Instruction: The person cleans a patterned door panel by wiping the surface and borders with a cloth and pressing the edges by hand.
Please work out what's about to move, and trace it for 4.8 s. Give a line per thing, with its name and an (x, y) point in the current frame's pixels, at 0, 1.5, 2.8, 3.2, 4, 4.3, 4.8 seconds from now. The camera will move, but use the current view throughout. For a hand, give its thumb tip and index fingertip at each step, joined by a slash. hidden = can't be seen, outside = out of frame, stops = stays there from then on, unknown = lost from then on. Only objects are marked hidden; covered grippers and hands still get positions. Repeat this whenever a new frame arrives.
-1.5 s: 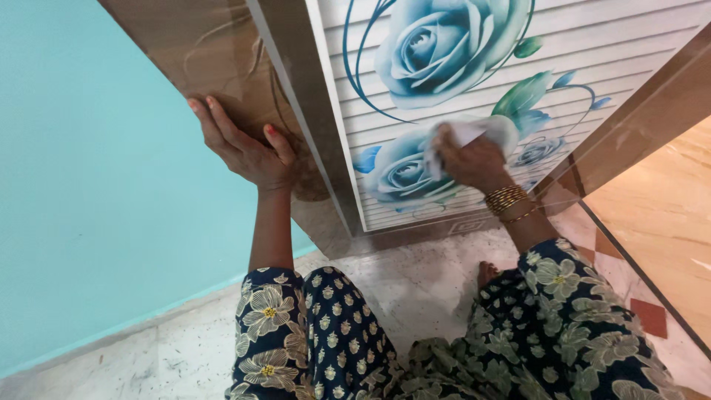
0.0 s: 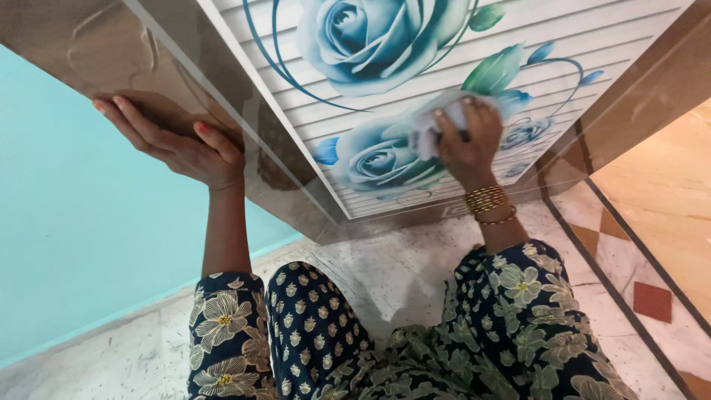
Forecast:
pale grey-white cleaning cloth: (450, 120) (611, 76) (617, 80) (416, 139) (533, 61) (372, 144) (374, 155)
left hand: (190, 124)/(119, 107) (189, 123)/(114, 105) (190, 120)/(118, 102) (263, 148)/(212, 134) (274, 160)/(226, 148) stops
right hand: (442, 127)/(438, 112) (555, 84)/(593, 52) (581, 92)/(635, 75) (389, 165)/(382, 150) (439, 102)/(470, 70) (356, 166)/(357, 140) (368, 180)/(369, 176)

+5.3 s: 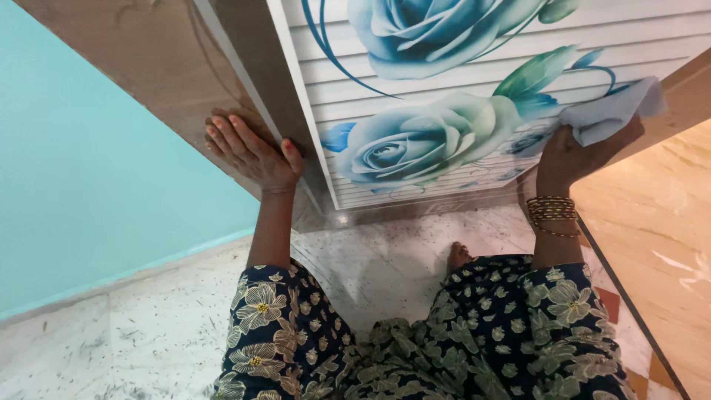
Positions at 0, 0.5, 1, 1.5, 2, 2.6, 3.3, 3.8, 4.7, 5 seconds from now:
pale grey-white cleaning cloth: (611, 111) (418, 198) (570, 95) (471, 156) (416, 197) (418, 123) (371, 202) (409, 143) (372, 189) (351, 157)
left hand: (282, 140)/(232, 119) (286, 140)/(238, 119) (284, 136)/(234, 118) (287, 136)/(236, 116) (291, 140)/(245, 120) (298, 139)/(254, 118) (360, 231)/(358, 201) (389, 183)/(391, 172) (370, 207)/(371, 190) (350, 181)/(355, 179)
right hand: (570, 136)/(631, 110) (435, 199)/(433, 179) (532, 114)/(554, 102) (464, 156)/(467, 155) (423, 202)/(419, 197) (432, 139)/(415, 118) (377, 223)/(373, 215) (425, 163)/(412, 150) (377, 209)/(372, 200) (358, 178)/(358, 174)

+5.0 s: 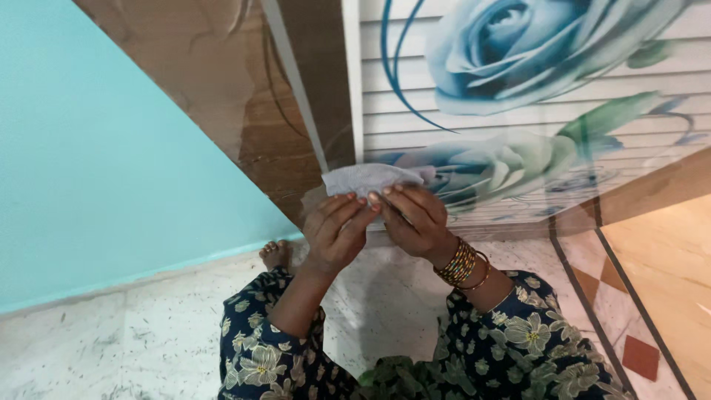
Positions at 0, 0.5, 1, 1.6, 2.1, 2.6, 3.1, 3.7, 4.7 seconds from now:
pale grey-white cleaning cloth: (372, 180) (326, 209) (354, 222) (395, 192) (389, 219) (437, 174) (419, 205) (452, 183) (405, 218)
left hand: (369, 207)/(375, 206) (311, 227)/(316, 212) (356, 238)/(359, 226) (371, 207)/(383, 191) (378, 233)/(380, 217) (415, 201)/(427, 188) (408, 216)/(416, 207) (428, 205)/(440, 197) (395, 235)/(397, 233)
right hand: (378, 203)/(378, 200) (343, 231)/(325, 216) (366, 241)/(363, 233) (402, 205)/(392, 195) (392, 241)/(388, 233) (438, 188)/(433, 185) (427, 224)/(421, 211) (455, 209)/(447, 195) (411, 233)/(407, 222)

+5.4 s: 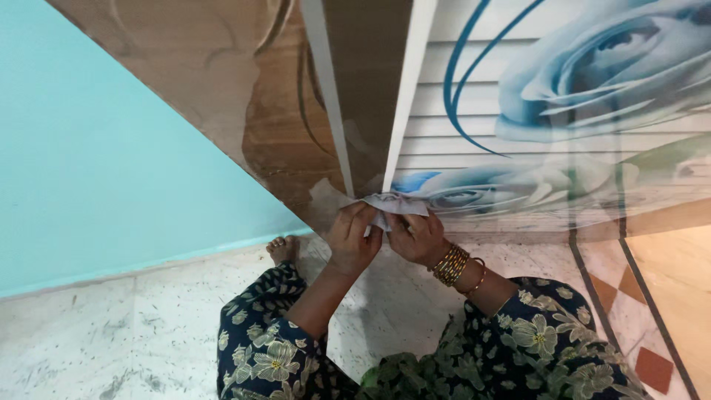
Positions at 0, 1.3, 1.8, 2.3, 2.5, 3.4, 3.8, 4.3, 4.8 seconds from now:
pale grey-white cleaning cloth: (389, 207) (406, 207) (405, 217) (454, 185) (436, 201) (411, 170) (366, 198) (368, 227) (433, 175)
left hand: (374, 215)/(375, 206) (415, 222)/(422, 211) (413, 239)/(416, 217) (444, 197)/(453, 188) (428, 212)/(436, 204) (403, 197)/(412, 186) (360, 205)/(361, 201) (360, 238)/(361, 232) (423, 192)/(430, 179)
right hand: (391, 217)/(387, 206) (421, 221)/(416, 212) (416, 233)/(415, 224) (453, 203)/(457, 194) (442, 216)/(440, 209) (414, 197)/(414, 188) (377, 217)/(369, 208) (377, 250)/(369, 234) (436, 191)/(435, 187)

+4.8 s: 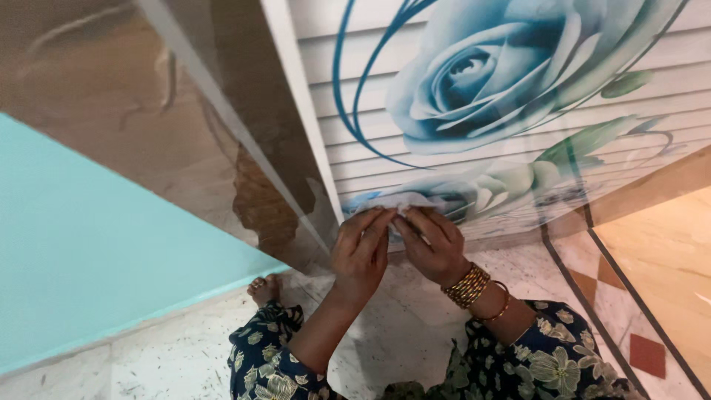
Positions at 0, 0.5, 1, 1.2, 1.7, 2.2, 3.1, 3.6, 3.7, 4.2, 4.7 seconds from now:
pale grey-white cleaning cloth: (394, 204) (401, 248) (457, 214) (475, 198) (434, 257) (526, 194) (547, 223) (593, 192) (579, 211) (522, 235) (613, 192)
left hand: (387, 222)/(390, 210) (393, 260)/(397, 253) (432, 245)/(444, 235) (450, 222)/(461, 211) (423, 272)/(429, 266) (441, 231)/(453, 220) (438, 234)/(458, 217) (441, 226)/(461, 211) (440, 227)/(460, 209) (444, 234)/(466, 214) (446, 236)/(460, 221)
right hand: (401, 219)/(398, 216) (407, 266)/(401, 253) (458, 240)/(453, 228) (480, 213)/(476, 208) (441, 270)/(438, 261) (540, 207)/(535, 193) (557, 233)/(555, 219) (590, 195)/(607, 190) (568, 208)/(595, 203) (519, 240)/(523, 237) (528, 212)/(580, 182)

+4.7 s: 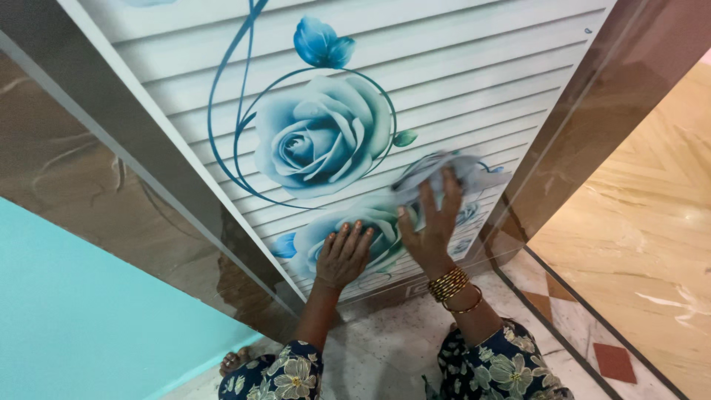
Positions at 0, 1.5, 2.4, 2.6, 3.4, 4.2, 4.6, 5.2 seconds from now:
pale grey-white cleaning cloth: (447, 178) (187, 251) (487, 125) (454, 185) (325, 230) (333, 268) (314, 264) (313, 266)
left hand: (366, 245)/(370, 229) (233, 286)/(188, 282) (271, 267)/(228, 264) (338, 271)/(319, 253) (300, 275)/(273, 265) (337, 286)/(324, 258) (309, 272)/(301, 258) (311, 274)/(310, 262)
right hand: (402, 206)/(422, 176) (231, 280)/(192, 276) (455, 151)/(491, 117) (427, 209)/(462, 184) (329, 246)/(322, 231) (343, 283)/(331, 268) (330, 268)/(327, 264) (326, 274)/(315, 267)

